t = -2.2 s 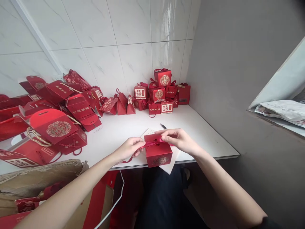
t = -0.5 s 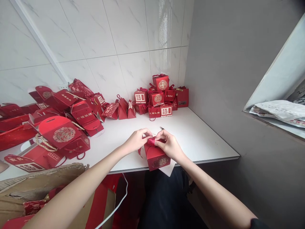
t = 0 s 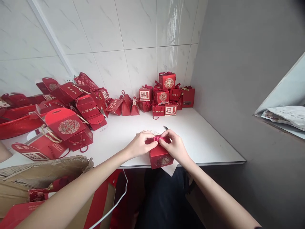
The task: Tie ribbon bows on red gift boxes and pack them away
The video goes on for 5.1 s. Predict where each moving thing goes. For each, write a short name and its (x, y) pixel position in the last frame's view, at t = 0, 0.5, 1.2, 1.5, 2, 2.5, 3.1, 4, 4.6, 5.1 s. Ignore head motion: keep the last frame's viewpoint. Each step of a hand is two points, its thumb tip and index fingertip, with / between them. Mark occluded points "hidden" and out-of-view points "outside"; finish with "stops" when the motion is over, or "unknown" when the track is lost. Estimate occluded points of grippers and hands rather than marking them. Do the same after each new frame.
left hand: (157, 142)/(158, 145) (157, 137)/(156, 139) (158, 135)/(158, 139) (157, 135)/(156, 138) (153, 138)/(151, 142) (154, 147)/(152, 150) (149, 146)/(146, 150) (148, 148)/(149, 142) (158, 144)/(160, 146) (158, 145)/(160, 146)
right hand: (159, 139)/(162, 139) (162, 139)/(161, 140) (163, 139)/(160, 138) (162, 141)/(161, 143) (173, 140)/(170, 144) (165, 142)/(175, 153) (168, 141)/(173, 149) (152, 140)/(153, 142) (151, 132)/(154, 135) (170, 140)/(176, 146)

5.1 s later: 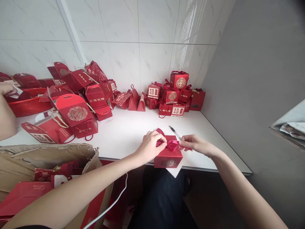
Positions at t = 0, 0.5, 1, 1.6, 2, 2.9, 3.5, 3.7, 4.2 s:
left hand: (165, 144)/(166, 145) (165, 143)/(168, 141) (166, 143)/(169, 140) (161, 142)/(155, 150) (162, 144)/(158, 149) (159, 144)/(156, 144) (159, 142)/(161, 141) (165, 143)/(165, 145) (166, 143)/(168, 142)
right hand: (179, 140)/(183, 147) (161, 132)/(164, 134) (171, 149)/(179, 152) (175, 141)/(180, 149) (180, 141)/(185, 148) (156, 134)/(160, 137) (159, 130)/(160, 136) (160, 131)/(160, 136) (162, 132)/(158, 135)

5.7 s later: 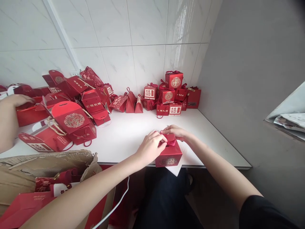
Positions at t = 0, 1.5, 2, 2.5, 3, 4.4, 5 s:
red gift box with ribbon: (169, 152) (168, 150) (168, 151) (168, 151) (155, 150) (167, 139) (176, 141)
left hand: (164, 143)/(167, 144) (159, 140)/(153, 147) (159, 141)/(152, 147) (166, 149)/(155, 139) (160, 140)/(153, 130) (161, 146)/(150, 126) (168, 153)/(167, 158)
right hand: (160, 132)/(163, 135) (172, 139)/(179, 146) (176, 140)/(185, 146) (179, 145)/(175, 138) (162, 168)/(161, 165) (168, 150)/(187, 129) (174, 152)/(201, 132)

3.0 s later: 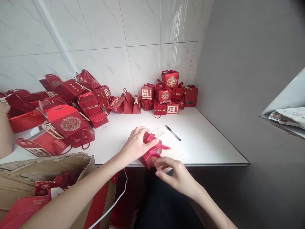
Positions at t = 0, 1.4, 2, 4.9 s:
red gift box with ribbon: (151, 151) (161, 139) (168, 141) (77, 131)
clear pen with black grip: (173, 133) hidden hidden (151, 134)
left hand: (155, 140)/(149, 130) (154, 147)/(145, 127) (158, 154)/(157, 158) (22, 126)/(66, 132)
right hand: (158, 168)/(158, 165) (163, 150)/(180, 128) (168, 151)/(192, 131) (152, 133)/(152, 130)

